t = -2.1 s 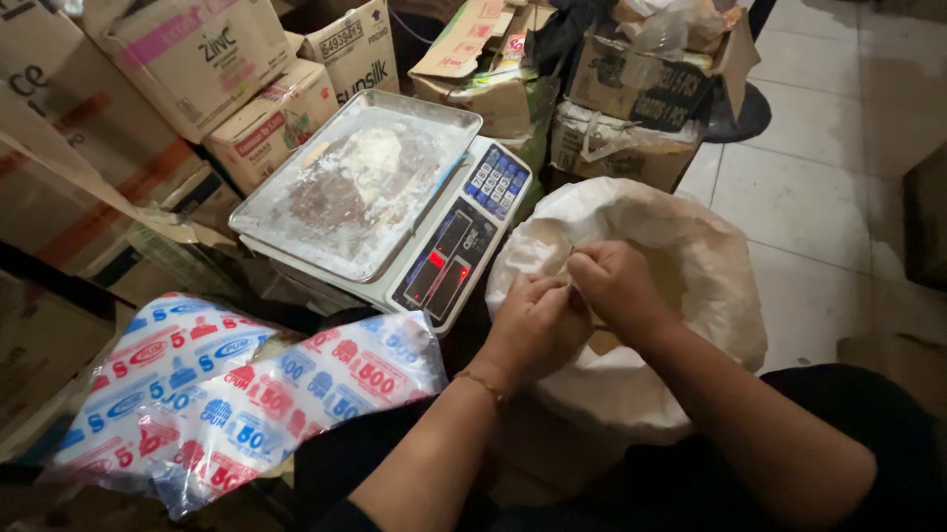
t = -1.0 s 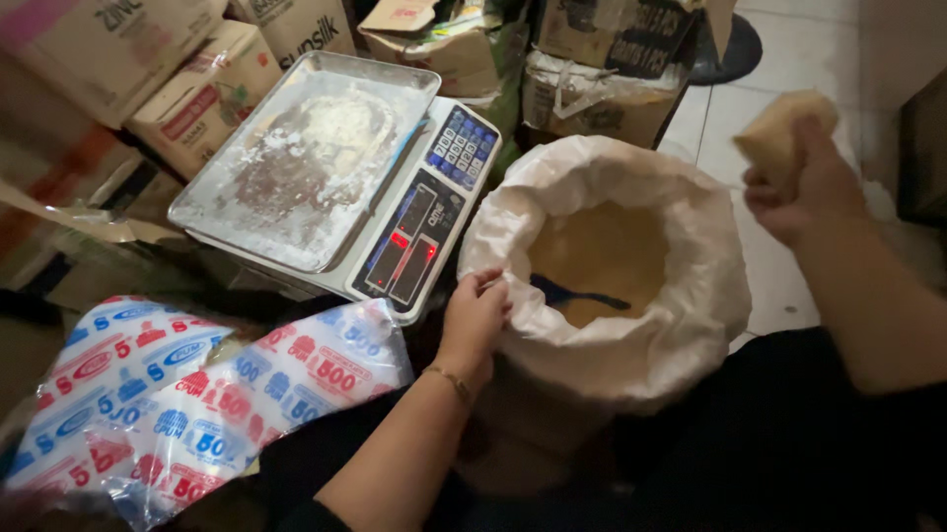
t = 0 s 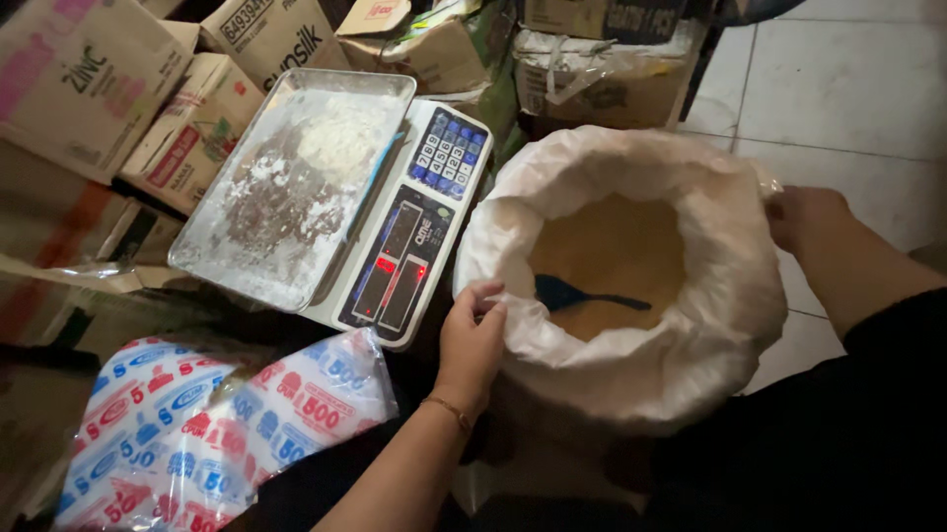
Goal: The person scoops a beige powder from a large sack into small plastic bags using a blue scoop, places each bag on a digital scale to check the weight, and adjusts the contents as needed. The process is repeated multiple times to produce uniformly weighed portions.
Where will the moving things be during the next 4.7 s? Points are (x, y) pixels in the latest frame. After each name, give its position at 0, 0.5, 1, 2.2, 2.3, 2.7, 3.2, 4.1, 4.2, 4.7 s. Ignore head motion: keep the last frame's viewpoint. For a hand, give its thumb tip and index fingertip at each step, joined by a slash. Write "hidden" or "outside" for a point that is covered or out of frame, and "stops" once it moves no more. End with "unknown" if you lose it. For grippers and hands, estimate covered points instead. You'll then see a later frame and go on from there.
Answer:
small clear plastic bag: hidden hidden hidden (391, 300) (398, 290) (381, 331) (399, 348) hidden hidden hidden
left hand: (503, 308)/(502, 287) (498, 305)/(498, 285) (434, 319)/(451, 305) (342, 373)/(368, 350) (335, 354)/(365, 343) (326, 336)/(339, 349) (390, 330)/(361, 355) (425, 335)/(444, 309) (428, 329)/(449, 304) (417, 302)/(439, 264)
right hand: (779, 198)/(784, 198) (791, 165)/(791, 147) (437, 284)/(426, 280) (436, 188)/(442, 180) (456, 174)/(463, 166) (406, 262)/(428, 238) (416, 319)/(394, 323) (607, 222)/(605, 215) (600, 223)/(598, 216) (620, 214)/(622, 199)

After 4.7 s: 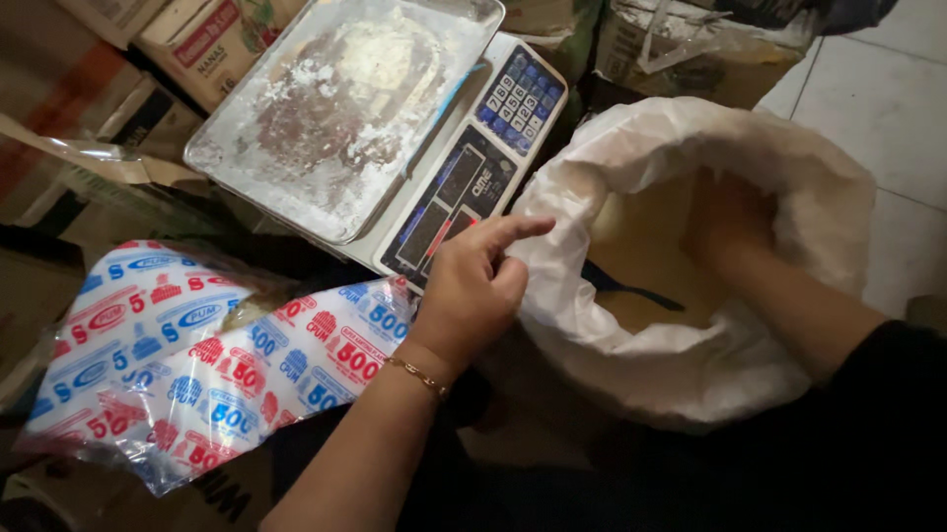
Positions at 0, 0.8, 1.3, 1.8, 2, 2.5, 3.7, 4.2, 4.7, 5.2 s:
small clear plastic bag: hidden hidden hidden hidden hidden (649, 276) (667, 301) (688, 265) (689, 270) (678, 270)
clear plastic scooping cup: hidden (619, 249) (618, 252) (614, 239) (626, 238) (711, 244) (821, 217) (819, 189) (806, 182) (787, 183)
left hand: (512, 264)/(545, 227) (502, 248)/(533, 203) (514, 243)/(543, 198) (514, 246)/(538, 198) (514, 239)/(540, 193) (639, 232)/(636, 212) (691, 230)/(705, 180) (690, 229)/(708, 169) (683, 229)/(697, 171) (671, 227)/(683, 172)
right hand: (700, 207)/(705, 192) (620, 245)/(617, 230) (600, 263)/(596, 245) (594, 260)/(589, 250) (633, 268)/(626, 266) (767, 291)/(759, 239) (874, 269)/(909, 183) (880, 225)/(900, 133) (864, 214)/(880, 119) (855, 213)/(858, 136)

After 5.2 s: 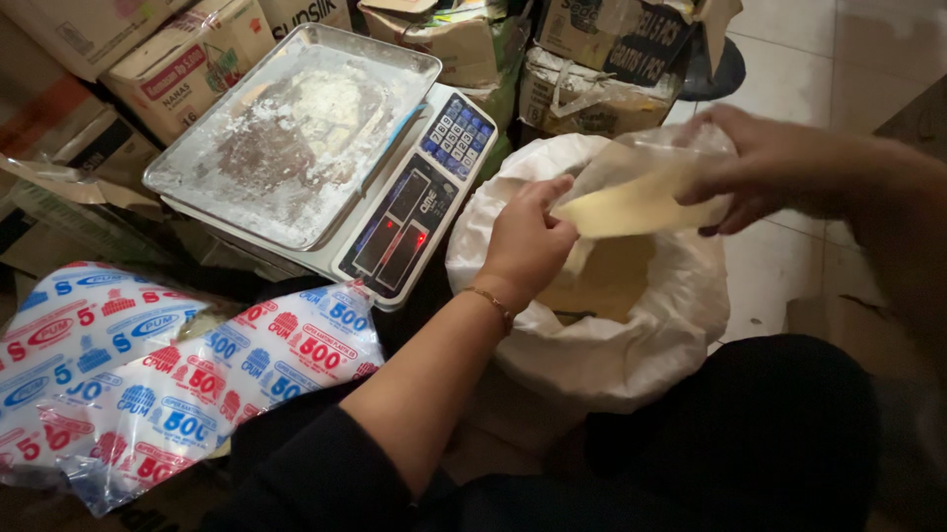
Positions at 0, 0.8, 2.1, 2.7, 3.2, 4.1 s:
small clear plastic bag: (574, 257) (560, 259) (560, 244) (577, 216) (393, 111) (289, 155)
left hand: (564, 221)/(569, 178) (547, 234)/(550, 195) (545, 239)/(551, 208) (505, 211)/(506, 203) (360, 138)/(399, 131) (294, 189)/(242, 134)
right hand: (688, 199)/(688, 150) (666, 200)/(675, 130) (572, 267)/(568, 237) (587, 162)/(604, 193) outside/(412, 44) (329, 101)/(334, 126)

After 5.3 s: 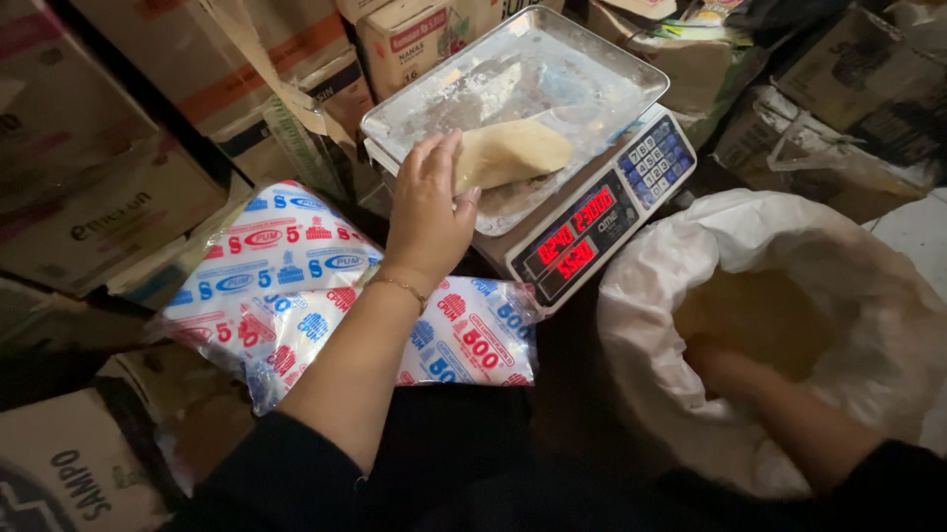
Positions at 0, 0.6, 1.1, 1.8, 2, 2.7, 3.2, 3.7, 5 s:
blue plastic spoon: hidden hidden (713, 329) (751, 315) (770, 274) (648, 133) (580, 125) (621, 114) (738, 171)
left hand: (475, 191)/(456, 131) (474, 190)/(454, 131) (466, 191)/(444, 133) (464, 191)/(438, 135) (467, 198)/(445, 142) (473, 205)/(454, 155) (472, 205)/(454, 161) (472, 206)/(455, 161) (465, 194)/(446, 138)
right hand: (666, 373)/(675, 371) (671, 324)/(675, 327) (754, 343)/(754, 354) (805, 344)/(808, 363) (827, 300)/(822, 315) (713, 140)/(698, 157) (660, 104)/(671, 117) (704, 107)/(724, 111) (798, 186)/(786, 205)

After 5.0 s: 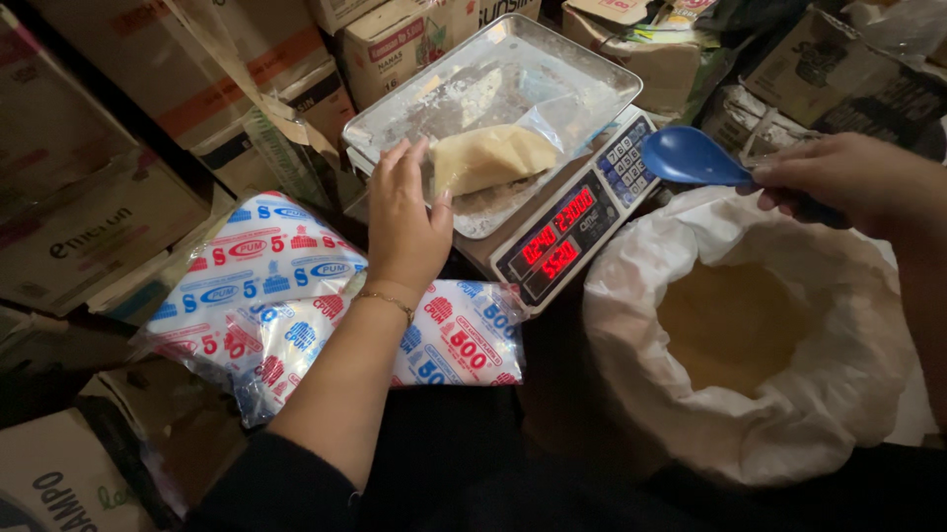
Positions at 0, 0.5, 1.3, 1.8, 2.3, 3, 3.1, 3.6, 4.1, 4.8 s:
blue plastic spoon: (701, 160) (699, 312) (717, 319) (746, 198) (645, 119) (591, 118) (599, 130) (679, 123) (746, 205) (681, 355)
left hand: (445, 194)/(423, 139) (430, 192)/(391, 133) (400, 183)/(365, 160) (405, 187)/(366, 163) (399, 192)/(359, 167) (397, 193)/(358, 167) (394, 192)/(358, 169) (398, 193)/(358, 169) (403, 197)/(366, 168) (409, 194)/(370, 164)
right hand: (766, 175)/(756, 194) (759, 324)/(760, 327) (769, 340)/(758, 345) (809, 216)/(802, 236) (698, 111)/(688, 124) (649, 114)/(642, 118) (658, 123)/(658, 124) (737, 124)/(726, 141) (802, 218)/(794, 238) (674, 363)/(672, 348)

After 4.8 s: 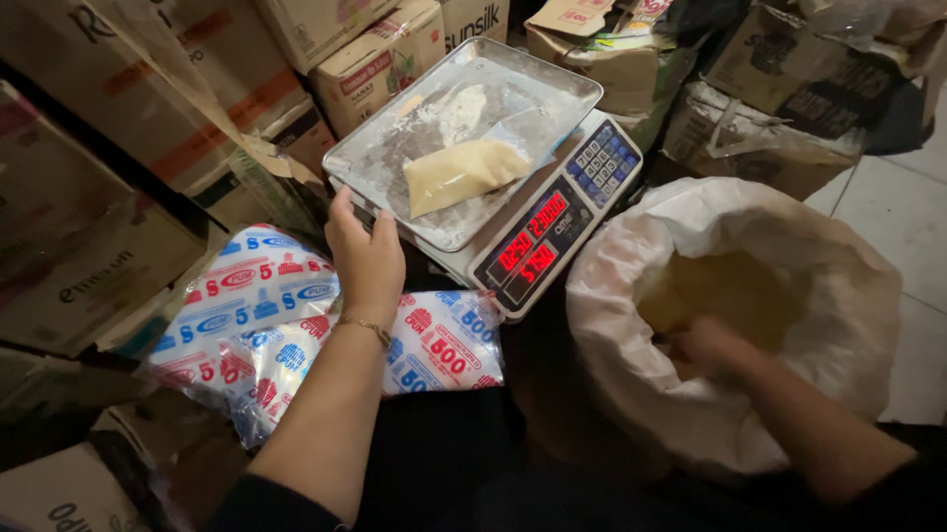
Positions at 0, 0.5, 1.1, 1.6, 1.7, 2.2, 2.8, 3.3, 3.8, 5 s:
small clear plastic bag: (466, 173) (466, 173) (453, 150) (601, 227) (618, 270) (637, 339) (631, 320) (634, 305) (617, 293) hidden
blue plastic spoon: (666, 346) (690, 355) (690, 355) (690, 355) (690, 355) (690, 355) (690, 355) (690, 355) (690, 355) hidden
left hand: (385, 212)/(346, 187) (384, 214)/(343, 189) (367, 224)/(325, 197) (489, 209)/(479, 166) (573, 254)/(559, 179) (636, 332)/(611, 320) (638, 306)/(611, 285) (669, 323)/(635, 240) (635, 261)/(649, 266) (621, 262)/(631, 258)
right hand: (670, 357)/(667, 342) (651, 244)/(648, 255) (490, 78)/(500, 91) (649, 151)/(645, 145) (655, 230)/(639, 213) (679, 333)/(681, 308) (692, 295)/(714, 301) (637, 313)/(634, 302) (639, 224)/(632, 227) (597, 261)/(574, 257)

